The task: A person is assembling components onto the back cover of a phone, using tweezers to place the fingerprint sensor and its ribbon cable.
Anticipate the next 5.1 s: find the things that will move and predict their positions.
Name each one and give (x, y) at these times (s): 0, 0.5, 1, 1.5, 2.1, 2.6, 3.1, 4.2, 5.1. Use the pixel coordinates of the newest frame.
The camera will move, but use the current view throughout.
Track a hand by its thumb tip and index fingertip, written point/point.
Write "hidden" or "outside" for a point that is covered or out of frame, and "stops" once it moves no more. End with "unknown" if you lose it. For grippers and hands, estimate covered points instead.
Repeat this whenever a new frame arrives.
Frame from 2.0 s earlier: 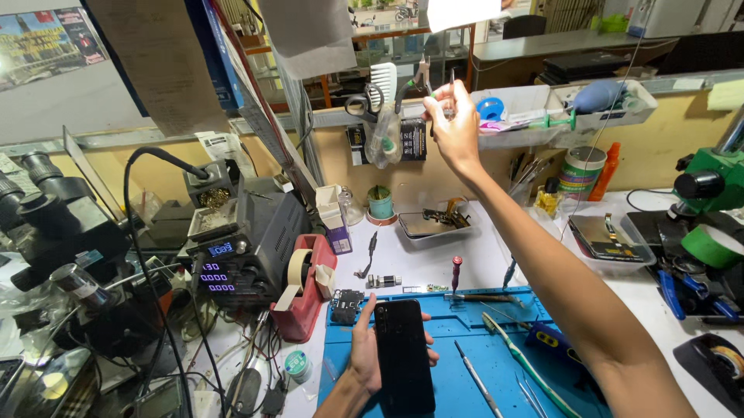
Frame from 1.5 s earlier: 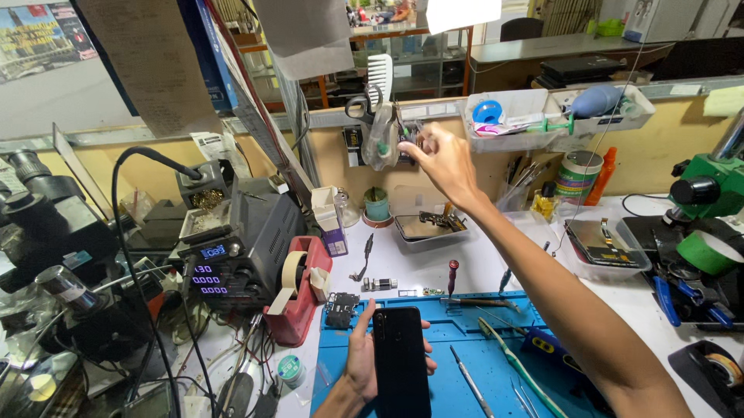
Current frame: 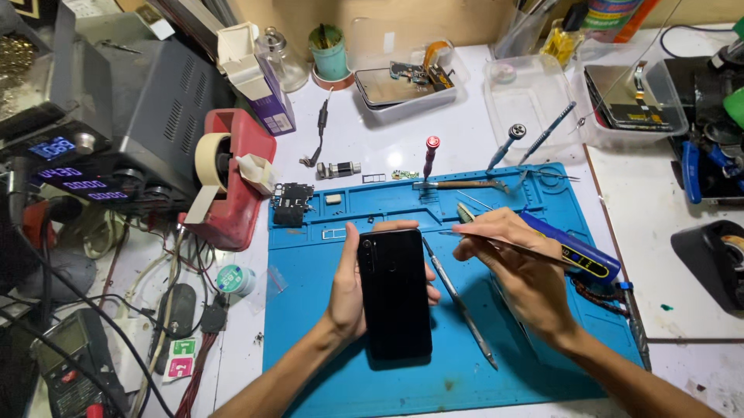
black smartphone: (395, 294) (400, 300) (399, 297) (405, 295) (396, 281) (380, 275) (379, 274) (360, 262) (332, 241)
flat metal pry blade: (517, 247) (505, 245) (501, 246) (501, 280) (487, 250) (470, 253) (466, 258) (458, 280) (424, 298)
left hand: (345, 229)/(421, 225) (353, 235)/(433, 232) (352, 239)/(430, 228) (350, 275)/(424, 235) (403, 253)/(425, 237) (382, 238)/(410, 233) (381, 235)/(405, 232) (356, 223)/(383, 220) (298, 196)/(323, 191)
right hand: (467, 244)/(458, 228) (453, 244)/(453, 239) (439, 250)/(444, 237) (440, 260)/(449, 254) (438, 265)/(436, 259) (419, 274)/(418, 275) (416, 275)/(414, 279) (410, 300)/(412, 307) (384, 319)/(382, 318)

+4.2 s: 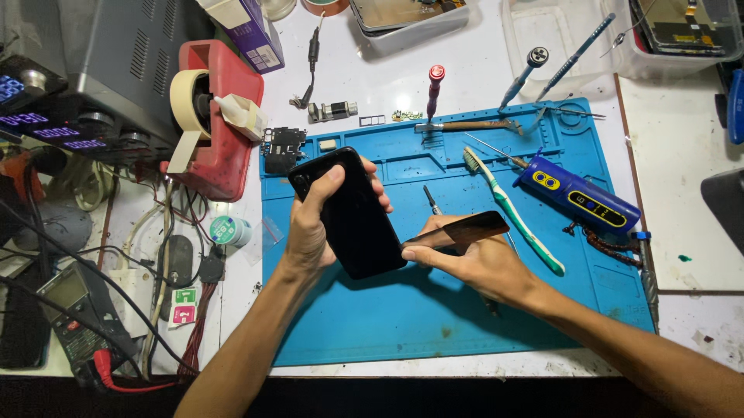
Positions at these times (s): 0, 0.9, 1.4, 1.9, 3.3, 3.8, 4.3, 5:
black smartphone: (350, 214) (320, 192) (338, 194) (288, 175) (328, 197) (326, 195) (326, 199) (366, 199)
flat metal pry blade: (457, 232) (419, 251) (472, 230) (352, 359) hidden hidden hidden hidden
silver pen-shaped craft knife: (439, 218) (439, 218) (439, 218) (368, 271) (424, 153) stops
left hand: (344, 171)/(375, 167) (280, 142)/(309, 135) (305, 146)/(331, 140) (234, 135)/(262, 124) (292, 150)/(321, 138) (282, 151)/(315, 136) (286, 156)/(318, 140) (326, 157)/(364, 139)
right hand: (404, 253)/(407, 260) (376, 272)/(374, 271) (409, 256)/(406, 244) (378, 319)/(386, 296) (401, 228)/(389, 210) (405, 229)/(389, 212) (403, 235)/(387, 212) (378, 263)/(399, 186)

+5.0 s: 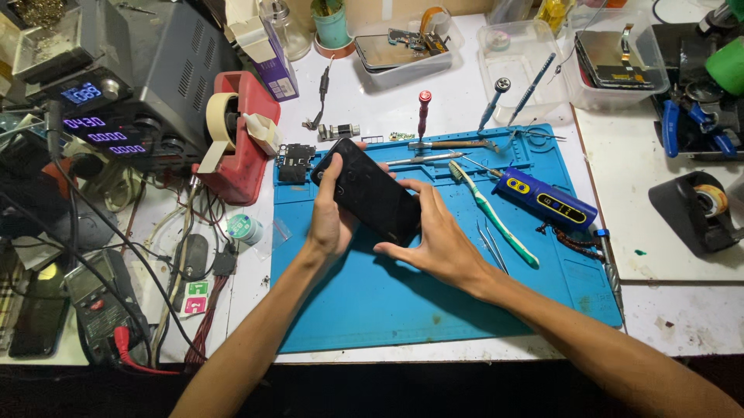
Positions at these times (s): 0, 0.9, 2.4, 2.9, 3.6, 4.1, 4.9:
left hand: (337, 157)/(368, 146) (390, 212)/(385, 175) (394, 227)/(396, 177) (396, 223)/(394, 172) (392, 233)/(392, 192) stops
right hand: (377, 247)/(396, 183) (417, 233)/(404, 184) (415, 213)/(421, 168) (424, 199)/(423, 163) (434, 197)/(421, 178) (431, 194)/(419, 174) (430, 193)/(421, 179)

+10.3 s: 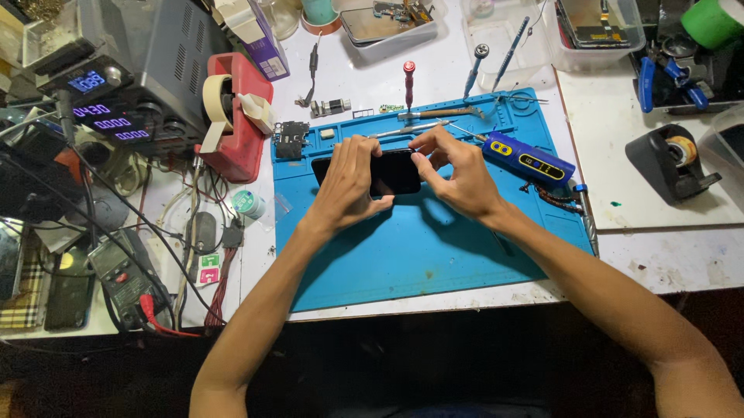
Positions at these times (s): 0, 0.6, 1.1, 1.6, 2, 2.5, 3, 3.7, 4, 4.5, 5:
black smartphone: (371, 173) (371, 176) (371, 176) (370, 177) (367, 171) (362, 162) (363, 167) (355, 156) (367, 163) (371, 170) (364, 168)
metal tweezers: hidden hidden hidden hidden hidden hidden hidden (486, 218) (474, 211) (430, 109) (406, 122)
left hand: (388, 195)/(381, 155) (389, 196)/(383, 156) (390, 197)/(383, 155) (389, 197)/(382, 156) (386, 190)/(370, 157) (386, 179)/(362, 154) (399, 181)/(378, 148) (388, 167)/(336, 131) (401, 178)/(350, 143) (406, 189)/(356, 151) (397, 182)/(345, 155)
right hand: (414, 157)/(409, 147) (415, 158)/(410, 148) (414, 159)/(411, 148) (413, 162)/(410, 148) (412, 166)/(407, 149) (412, 162)/(407, 155) (411, 173)/(404, 165) (468, 186)/(487, 193) (486, 228)/(492, 220) (409, 127)/(430, 107) (387, 140)/(398, 119)

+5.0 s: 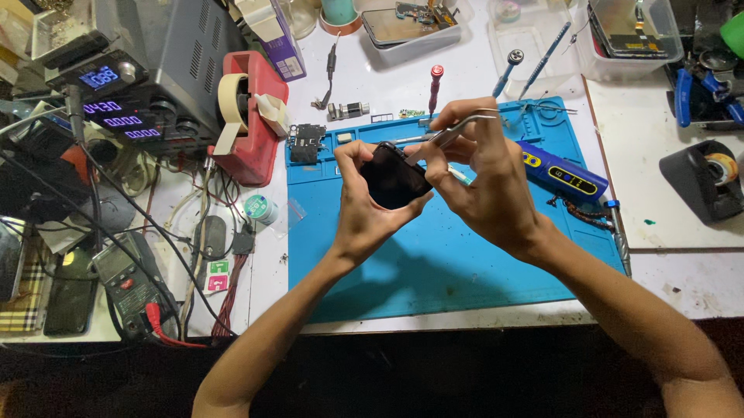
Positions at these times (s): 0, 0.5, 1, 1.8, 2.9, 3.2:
black smartphone: (392, 178) (390, 175) (380, 168) (361, 174) (371, 167) (395, 176)
metal tweezers: (451, 132) (466, 146) (463, 155) (410, 208) (430, 193) (420, 206)
left hand: (427, 194)/(372, 163) (425, 190)/(377, 150) (412, 174)/(394, 153) (390, 167)/(366, 156) (398, 165)/(354, 137) (414, 183)/(379, 143)
right hand: (425, 150)/(440, 128) (441, 158)/(447, 146) (442, 161)/(444, 153) (395, 219)/(391, 213) (430, 199)/(417, 169) (411, 216)/(406, 138)

